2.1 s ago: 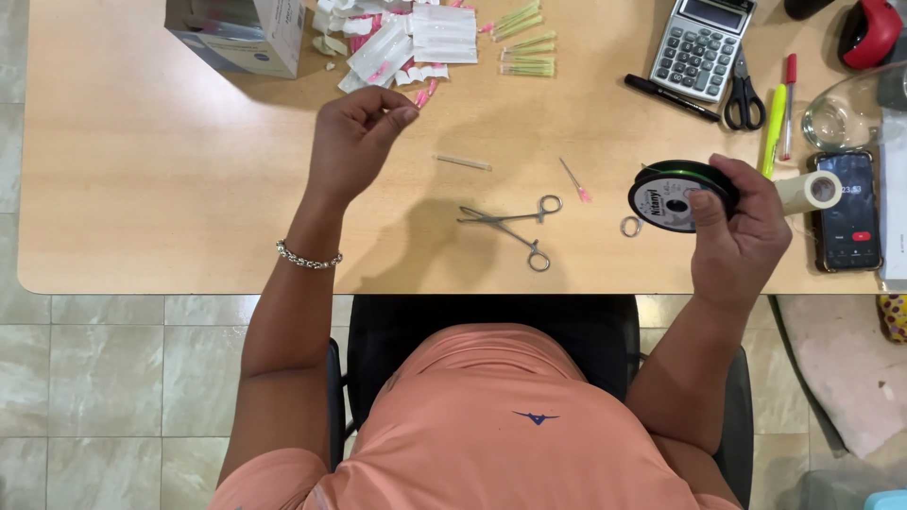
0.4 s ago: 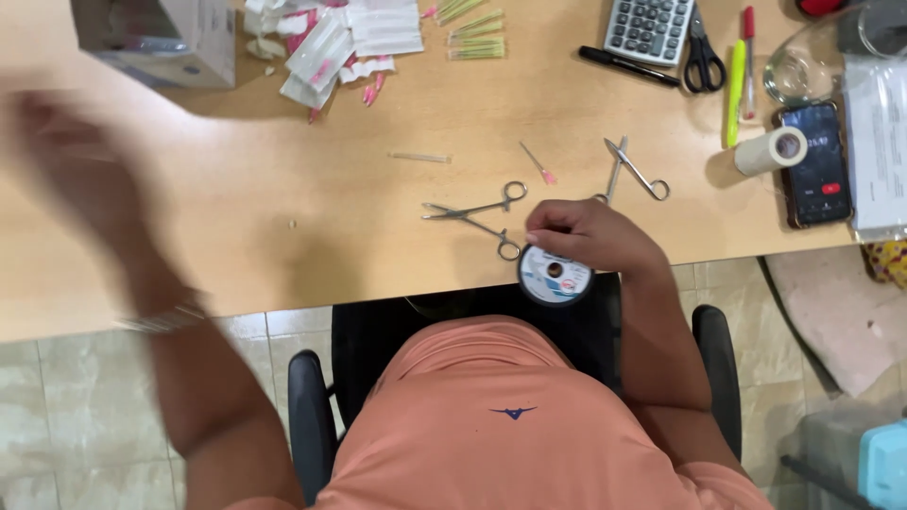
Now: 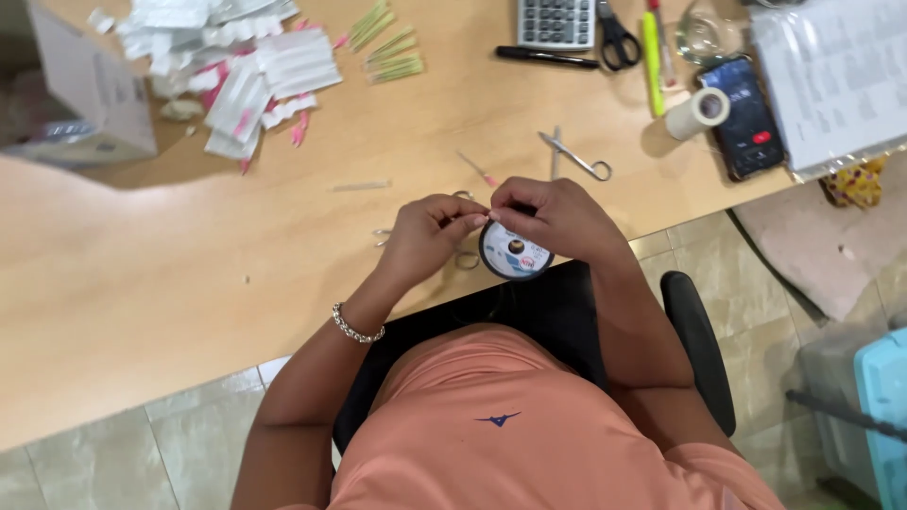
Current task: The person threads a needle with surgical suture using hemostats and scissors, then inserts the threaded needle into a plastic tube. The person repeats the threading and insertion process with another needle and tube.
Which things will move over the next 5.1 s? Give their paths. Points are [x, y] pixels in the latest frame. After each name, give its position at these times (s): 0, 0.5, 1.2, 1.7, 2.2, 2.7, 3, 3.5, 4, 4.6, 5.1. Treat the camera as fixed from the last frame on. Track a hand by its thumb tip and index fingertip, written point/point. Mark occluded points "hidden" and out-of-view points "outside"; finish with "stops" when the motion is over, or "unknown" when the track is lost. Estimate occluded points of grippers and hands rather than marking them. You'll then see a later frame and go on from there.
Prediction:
black spool of nylon line: [516, 246] [519, 125] stops
small steel scissors: [561, 152] [561, 152] [575, 152] [579, 157] [492, 163] [551, 180] [587, 166] [577, 167] stops
thin nylon suture thread: hidden hidden hidden [465, 118] [462, 119] [441, 112] [467, 137] [500, 209] [499, 193] [509, 242] [489, 243]
left hand: [485, 222]/[485, 209] [459, 123]/[462, 128] [452, 123]/[450, 119] [446, 124]/[445, 120] [446, 125]/[445, 120] [438, 117]/[436, 109] [466, 139]/[463, 127] [507, 213]/[501, 208] [471, 191]/[471, 190] [485, 266]/[470, 235] [486, 242]/[487, 234]
right hand: [494, 219]/[496, 211] [517, 84]/[521, 91] [567, 194]/[589, 171] [591, 188]/[602, 174] [487, 173]/[490, 189] [543, 182]/[550, 164] [587, 198]/[598, 188] [502, 211]/[503, 199] [539, 189]/[544, 187] [510, 241]/[517, 241] [505, 247]/[522, 224]

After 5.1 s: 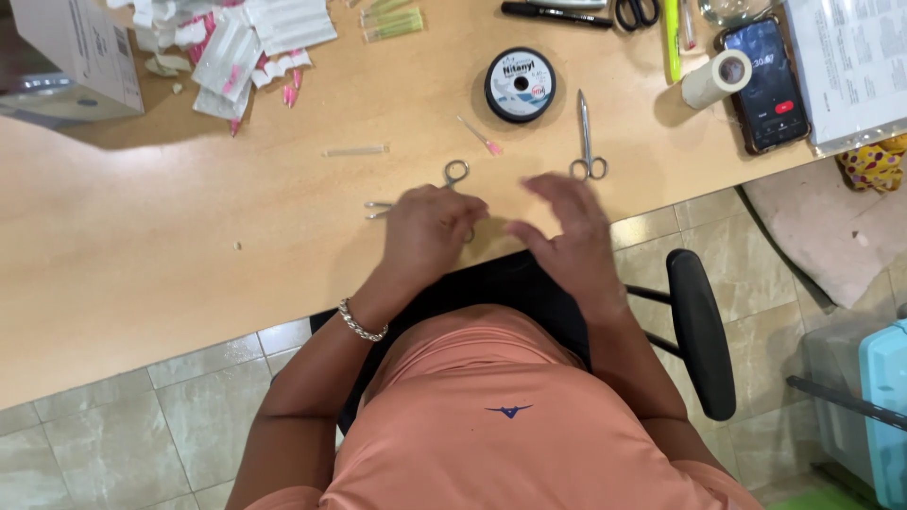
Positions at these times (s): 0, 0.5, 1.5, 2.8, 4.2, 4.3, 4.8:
hypodermic needle with pink hub: [479, 136] [426, 120] [308, 85] [299, 80] [304, 82] [306, 81] [267, 71]
thin nylon suture thread: [488, 213] [584, 171] [357, 59] [345, 99] [332, 88] [332, 88] hidden
left hand: [485, 211]/[486, 204] [487, 156]/[488, 145] [284, 72]/[272, 50] [278, 70]/[273, 72] [283, 69]/[275, 70] [287, 69]/[278, 71] [253, 66]/[244, 68]
right hand: [504, 215]/[522, 192] [586, 171]/[589, 167] [357, 57]/[366, 52] [358, 95]/[353, 92] [344, 94]/[342, 86] [342, 95]/[338, 81] [344, 100]/[345, 68]

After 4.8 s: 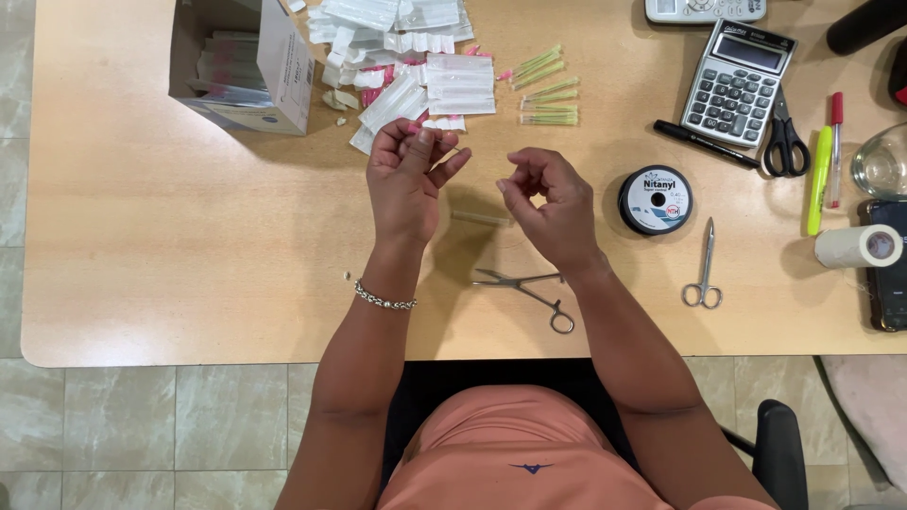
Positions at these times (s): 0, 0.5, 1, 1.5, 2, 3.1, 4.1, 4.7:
hypodermic needle with pink hub: [434, 137] [463, 154] [467, 157] [511, 207] [504, 202] [511, 209] stops
left hand: [426, 132]/[418, 131] [448, 139]/[439, 137] [463, 145]/[457, 136] [516, 191]/[515, 171] [508, 183]/[503, 165] [517, 192]/[512, 176] stops
right hand: [500, 184]/[513, 158] [492, 192]/[517, 159] [501, 191]/[518, 157] [601, 126]/[609, 129] [530, 159]/[541, 134] [521, 160]/[525, 151] [517, 162]/[519, 160] [526, 154]/[523, 153]

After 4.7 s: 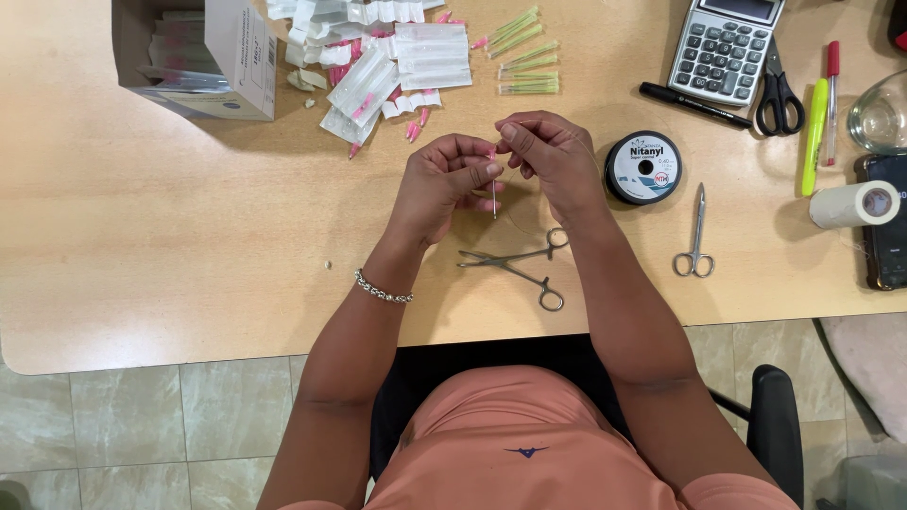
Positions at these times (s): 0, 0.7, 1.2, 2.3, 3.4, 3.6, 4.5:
steel hemostat clamp: [512, 264] [512, 264] [520, 267] [466, 165] [472, 166] [470, 165] [472, 175]
hypodermic needle with pink hub: [493, 187] [464, 143] [483, 135] [470, 114] [478, 117] [476, 116] [473, 130]
left hand: [499, 166]/[492, 151] [439, 121]/[438, 124] [447, 127]/[441, 129] [436, 122]/[431, 122] [449, 124]/[454, 119] [449, 123]/[453, 120] [444, 130]/[456, 137]
right hand: [506, 126]/[503, 124] [530, 290]/[520, 254] [559, 296]/[555, 255] [453, 218]/[462, 213] [456, 221]/[471, 214] [458, 220]/[472, 213] [462, 228]/[467, 231]

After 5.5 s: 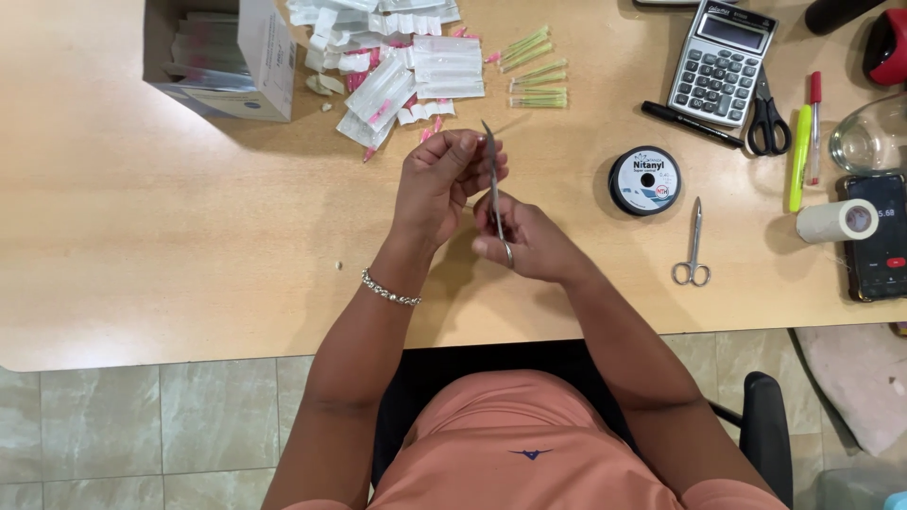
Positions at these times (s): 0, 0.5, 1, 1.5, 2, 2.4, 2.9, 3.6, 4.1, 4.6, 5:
steel hemostat clamp: [495, 188] [504, 253] [499, 246] stops
hypodermic needle with pink hub: [500, 132] [496, 123] [549, 175] [646, 71] hidden hidden hidden hidden [487, 156] [496, 159] [499, 163]
thin nylon suture thread: hidden hidden hidden hidden hidden hidden [518, 154] [495, 140] [497, 119] [500, 147] [502, 143]
left hand: [471, 134]/[479, 141] [462, 132]/[475, 134] [516, 173]/[522, 180] [410, 114]/[416, 109] [226, 100]/[229, 89] [391, 116]/[391, 113] [518, 160]/[517, 159] [483, 142]/[483, 144] [490, 153]/[489, 152] [499, 168]/[495, 163] [503, 173]/[498, 168]
right hand: [473, 246]/[480, 230] [533, 296]/[532, 241] [530, 182]/[532, 174] [618, 81]/[626, 86] [698, 79]/[703, 82] [574, 113]/[575, 111] [513, 167]/[525, 163] [528, 149]/[509, 141] [554, 152]/[520, 135] [506, 158]/[505, 144] [513, 141]/[506, 135]

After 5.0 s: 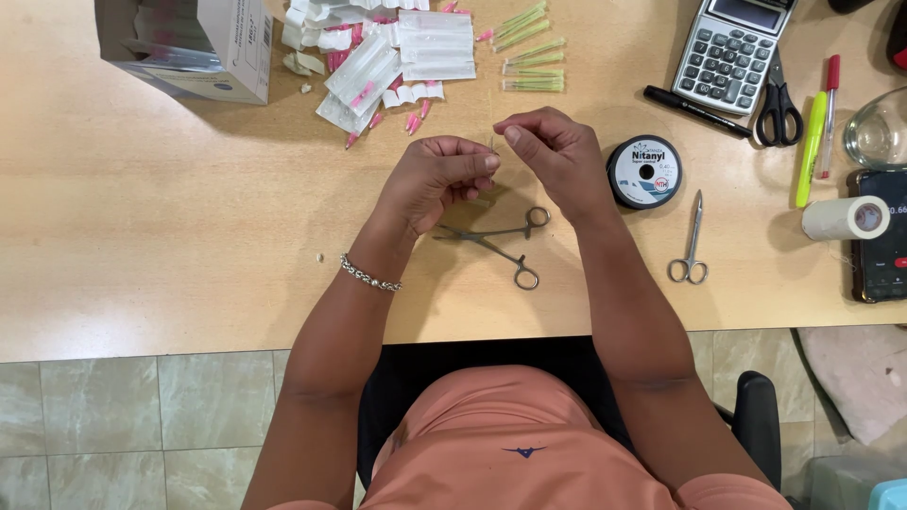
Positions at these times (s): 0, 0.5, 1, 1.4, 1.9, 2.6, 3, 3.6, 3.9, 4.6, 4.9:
hypodermic needle with pink hub: [492, 153] [498, 164] [500, 168] [499, 170] [500, 172] [499, 178] stops
thin nylon suture thread: [495, 132] [499, 140] [502, 142] [500, 140] [503, 144] [508, 149] stops
left hand: [496, 165]/[492, 158] [505, 176]/[499, 167] [506, 179]/[500, 168] [505, 178]/[499, 169] [506, 179]/[500, 170] [505, 185]/[500, 177] stops
right hand: [507, 130]/[499, 124] [503, 126]/[499, 127] [504, 134]/[506, 134] [502, 135]/[503, 137] [506, 139]/[509, 141] [510, 140]/[512, 143] [501, 143]/[513, 148] [507, 139]/[512, 145] [506, 138]/[513, 148] [501, 138]/[503, 149] [498, 140]/[506, 152]

